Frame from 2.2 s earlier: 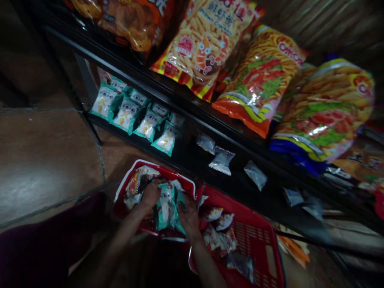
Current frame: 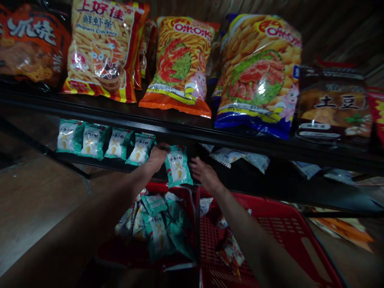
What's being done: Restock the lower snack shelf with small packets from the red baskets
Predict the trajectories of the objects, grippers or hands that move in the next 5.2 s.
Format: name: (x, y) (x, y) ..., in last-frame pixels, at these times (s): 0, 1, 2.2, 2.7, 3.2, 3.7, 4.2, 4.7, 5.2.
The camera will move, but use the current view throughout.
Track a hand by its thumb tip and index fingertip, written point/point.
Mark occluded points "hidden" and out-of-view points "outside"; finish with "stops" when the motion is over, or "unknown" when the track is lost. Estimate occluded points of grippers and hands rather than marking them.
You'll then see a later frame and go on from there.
teal snack packet: (178, 166) (183, 179) (167, 174) (177, 175) (178, 170) (175, 180) (168, 180) (163, 185) (168, 180)
left hand: (170, 150)/(170, 148) (175, 171)/(176, 172) unknown
right hand: (196, 158)/(191, 159) (196, 169)/(195, 172) (182, 191)/(185, 193) (190, 189)/(193, 190) (187, 189)/(190, 188) (189, 199)/(190, 189) (182, 216)/(168, 198) (189, 195)/(188, 192) (184, 200)/(189, 193)

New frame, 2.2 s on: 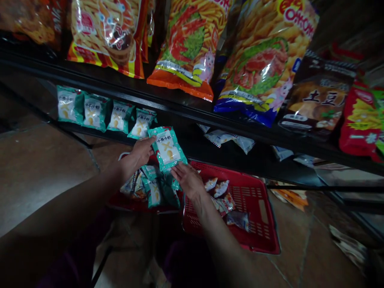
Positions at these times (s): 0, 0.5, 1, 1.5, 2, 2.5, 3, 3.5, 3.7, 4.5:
teal snack packet: (167, 148) (176, 149) (177, 146) (175, 153) (169, 153) (164, 156) (169, 153) (178, 147) (180, 148) (171, 151)
right hand: (179, 162)/(181, 164) (186, 160)/(187, 162) (183, 161)/(186, 161) (184, 168)/(186, 161) (178, 178)/(168, 166) (185, 165)/(184, 163) (181, 168)/(185, 164) (186, 166)/(191, 163) (187, 166)/(191, 164) (180, 168)/(184, 165)

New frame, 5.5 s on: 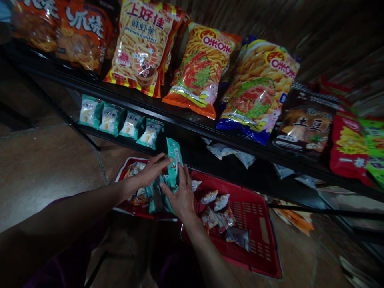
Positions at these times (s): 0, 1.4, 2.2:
teal snack packet: (174, 159) (183, 160) (173, 165)
left hand: (173, 160)/(172, 162) (175, 169)/(174, 166) (163, 177)/(166, 171)
right hand: (164, 182)/(179, 164) (186, 173)/(187, 171) (175, 183)/(179, 178)

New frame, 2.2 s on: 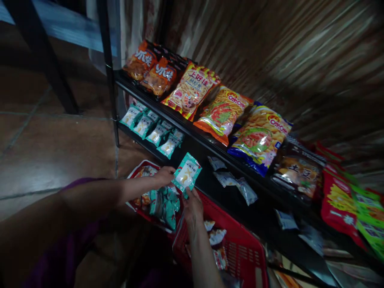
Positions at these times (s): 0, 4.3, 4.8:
teal snack packet: (187, 174) (192, 144) (192, 144)
left hand: (176, 181)/(180, 177) (191, 162)/(194, 163) (160, 207)/(165, 206)
right hand: (187, 188)/(190, 186) (195, 162)/(198, 162) (187, 197)/(190, 195)

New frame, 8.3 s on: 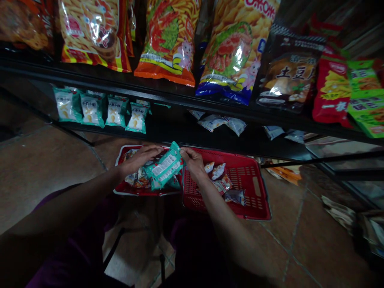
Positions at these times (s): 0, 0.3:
left hand: (160, 152)/(164, 152) (168, 162)/(170, 159)

